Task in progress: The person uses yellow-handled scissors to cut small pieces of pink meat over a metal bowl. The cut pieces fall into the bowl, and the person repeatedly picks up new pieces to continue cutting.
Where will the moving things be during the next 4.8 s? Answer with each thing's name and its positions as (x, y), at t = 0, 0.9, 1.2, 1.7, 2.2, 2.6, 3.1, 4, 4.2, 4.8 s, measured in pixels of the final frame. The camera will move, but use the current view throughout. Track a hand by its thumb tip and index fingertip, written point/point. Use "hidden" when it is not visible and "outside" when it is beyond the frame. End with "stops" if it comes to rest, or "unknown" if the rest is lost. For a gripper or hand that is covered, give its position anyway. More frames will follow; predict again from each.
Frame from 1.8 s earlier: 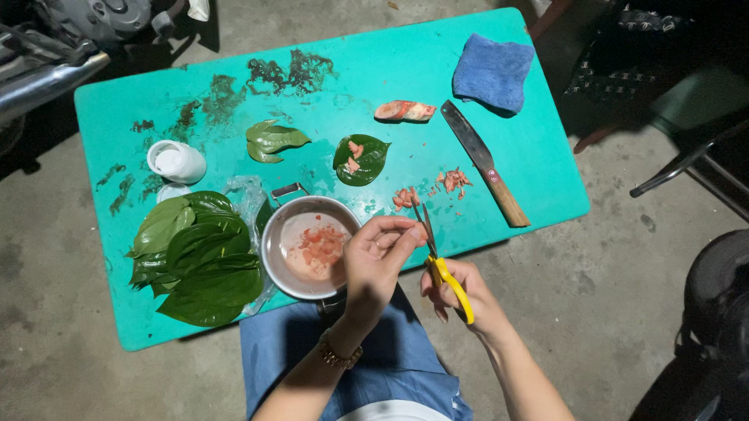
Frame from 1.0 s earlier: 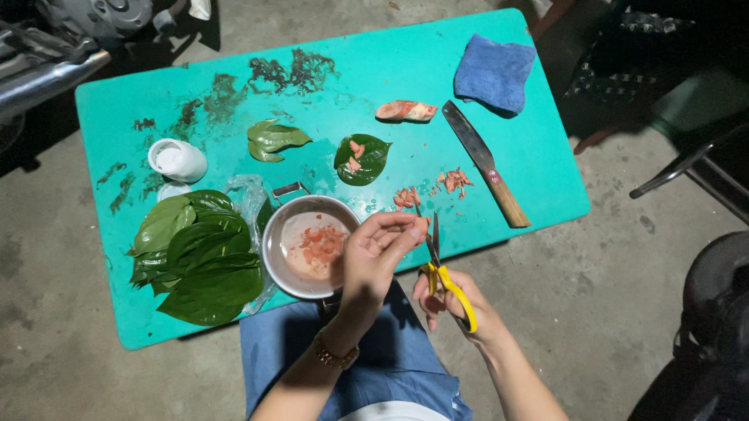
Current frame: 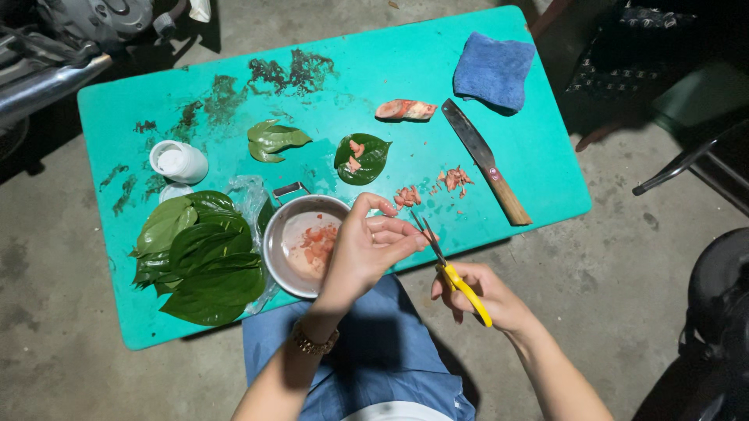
yellow-handled scissors: (446, 265) (444, 266) (444, 265) (441, 261) (428, 249) (429, 250) (431, 249) (443, 259) stops
small pink meat piece: (429, 236) (430, 237) (429, 236) (426, 231) (419, 213) (417, 216) (416, 216) (425, 233) stops
left hand: (420, 240)/(394, 214) (421, 240)/(398, 209) (419, 237)/(393, 210) (418, 234)/(403, 216) (412, 226)/(412, 210) (410, 230)/(410, 212) (411, 228)/(409, 212) (415, 237)/(419, 229) stops
right hand: (454, 302)/(436, 293) (454, 293)/(439, 291) (459, 290)/(445, 294) (454, 287)/(432, 291) (446, 279)/(412, 281) (440, 275)/(413, 279) (445, 273)/(429, 279) (455, 285)/(438, 289) stops

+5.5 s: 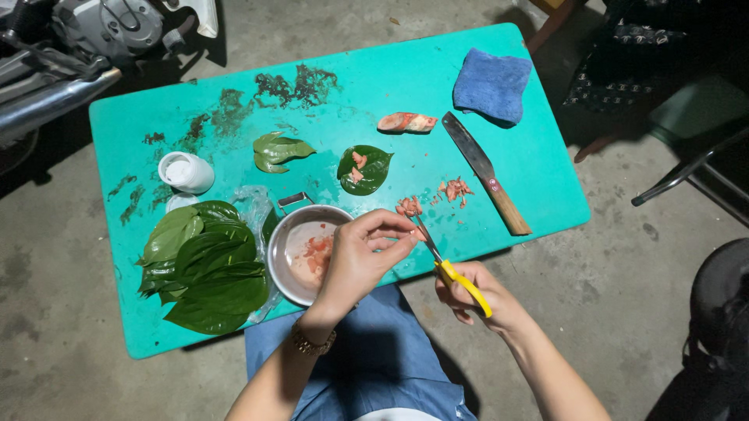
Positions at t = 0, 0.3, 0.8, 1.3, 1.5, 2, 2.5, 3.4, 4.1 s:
yellow-handled scissors: (442, 264) (441, 263) (452, 258) (476, 268) (475, 270) (466, 273) (430, 285) (419, 295) (419, 291)
small pink meat piece: (419, 234) (419, 233) (418, 210) hidden hidden hidden hidden hidden hidden
left hand: (413, 239)/(413, 230) (413, 238)/(413, 227) (408, 215)/(409, 207) (401, 195)/(406, 179) (356, 234)/(356, 231) (330, 235)/(333, 229) (334, 229)/(337, 233) (345, 246)/(341, 244) (344, 238)/(346, 232)
right hand: (458, 286)/(448, 297) (455, 286)/(445, 296) (467, 277)/(433, 288) (467, 279)/(452, 300) (461, 285)/(455, 291) (459, 289)/(442, 291) (422, 307)/(411, 306) (411, 318)/(403, 313) (410, 317)/(411, 308)

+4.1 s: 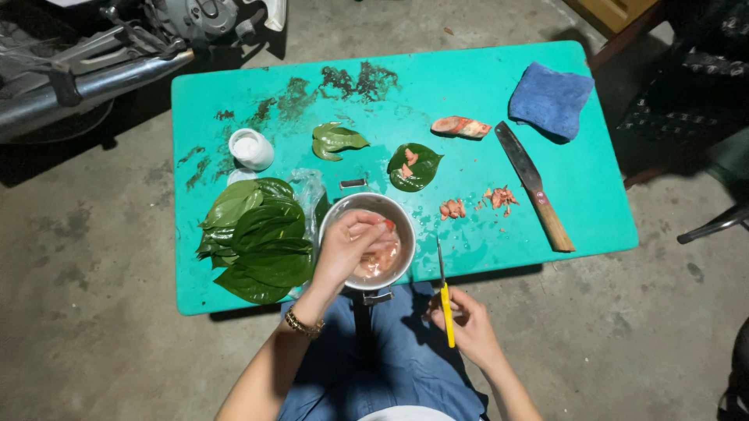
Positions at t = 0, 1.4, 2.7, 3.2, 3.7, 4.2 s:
yellow-handled scissors: (445, 289) (502, 244) (479, 262) (481, 265) (477, 263) (478, 257)
small pink meat piece: (390, 225) (480, 215) (480, 228) (477, 230) (473, 228) (471, 219)
left hand: (381, 227)/(383, 223) (473, 216)/(474, 210) (465, 231)/(462, 221) (463, 232)/(447, 226) (459, 230)/(449, 223) (460, 229)/(464, 214)
right hand: (433, 313)/(435, 305) (486, 261)/(480, 253) (484, 282)/(462, 287) (489, 288)/(472, 291) (486, 289)/(462, 288) (486, 281)/(459, 282)

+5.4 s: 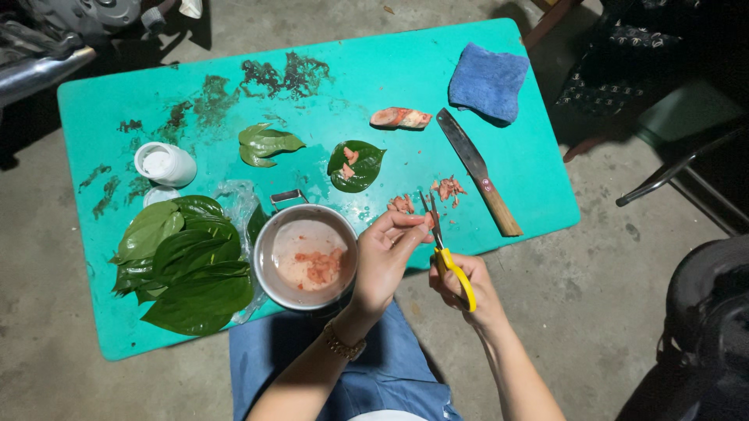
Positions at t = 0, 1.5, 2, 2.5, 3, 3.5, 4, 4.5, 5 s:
right hand: (451, 275)/(435, 277) (452, 287)/(432, 287) (456, 285)/(440, 285) (447, 284)/(431, 285) (445, 275)/(418, 272) (438, 274)/(419, 270) (444, 274)/(425, 276) (446, 274)/(431, 276) (456, 293)/(429, 287)

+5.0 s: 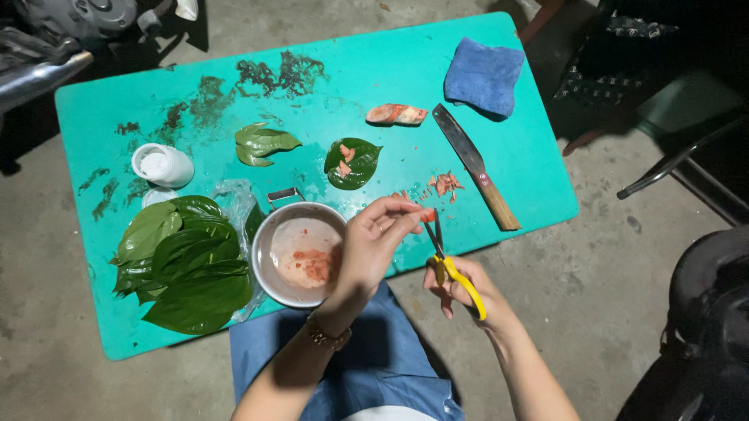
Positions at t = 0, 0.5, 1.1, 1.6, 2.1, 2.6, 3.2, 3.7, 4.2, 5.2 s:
small pink meat piece: (428, 215) (427, 225) (428, 226) (428, 225) (428, 217) (428, 218) (426, 219) (426, 221) (426, 233) (429, 228)
left hand: (413, 217)/(417, 210) (416, 225)/(409, 211) (414, 223)/(404, 207) (415, 221)/(408, 207) (415, 222)/(423, 205) (417, 226)/(422, 212) (413, 228)/(418, 214) (412, 220)/(408, 209) (417, 229)/(400, 210) (420, 222)/(402, 206)
right hand: (456, 289)/(430, 284) (453, 281)/(431, 284) (457, 283)/(439, 284) (449, 285)/(435, 282) (456, 276)/(423, 276) (448, 274)/(425, 275) (451, 274)/(435, 278) (457, 285)/(429, 284) (460, 294)/(440, 288) (458, 285)/(449, 284)

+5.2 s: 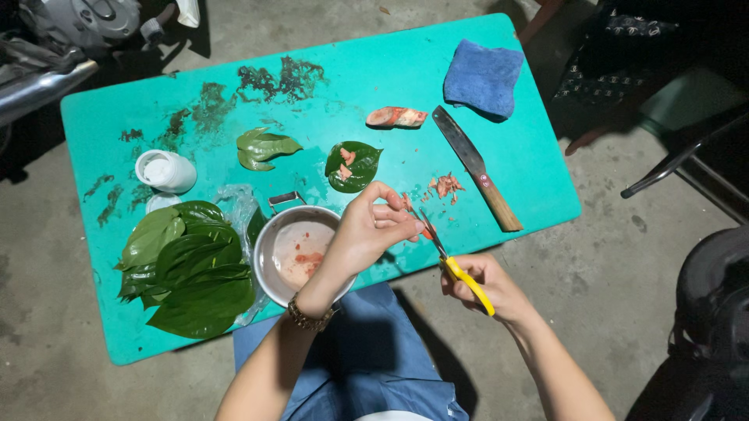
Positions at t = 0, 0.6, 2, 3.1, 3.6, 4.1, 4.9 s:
yellow-handled scissors: (447, 258) (470, 255) (449, 272) (414, 260) (425, 250) (425, 250) (431, 246)
metal bowl with handles: (304, 258) (304, 258) (320, 259) (308, 264) stops
small pink meat piece: (427, 232) (404, 198) hidden hidden hidden hidden hidden
small pink meat piece: hidden hidden (356, 240) (404, 224) (421, 216) stops
left hand: (418, 226)/(400, 210) (397, 191)/(400, 192) (346, 243)/(347, 245) (391, 234)/(393, 231) (412, 225)/(411, 227) (410, 225)/(410, 228) (417, 225)/(415, 225)
right hand: (457, 289)/(449, 288) (473, 275)/(454, 283) (450, 290)/(434, 294) (404, 285)/(398, 276) (419, 273)/(416, 274) (417, 275)/(416, 275) (424, 271)/(425, 274)

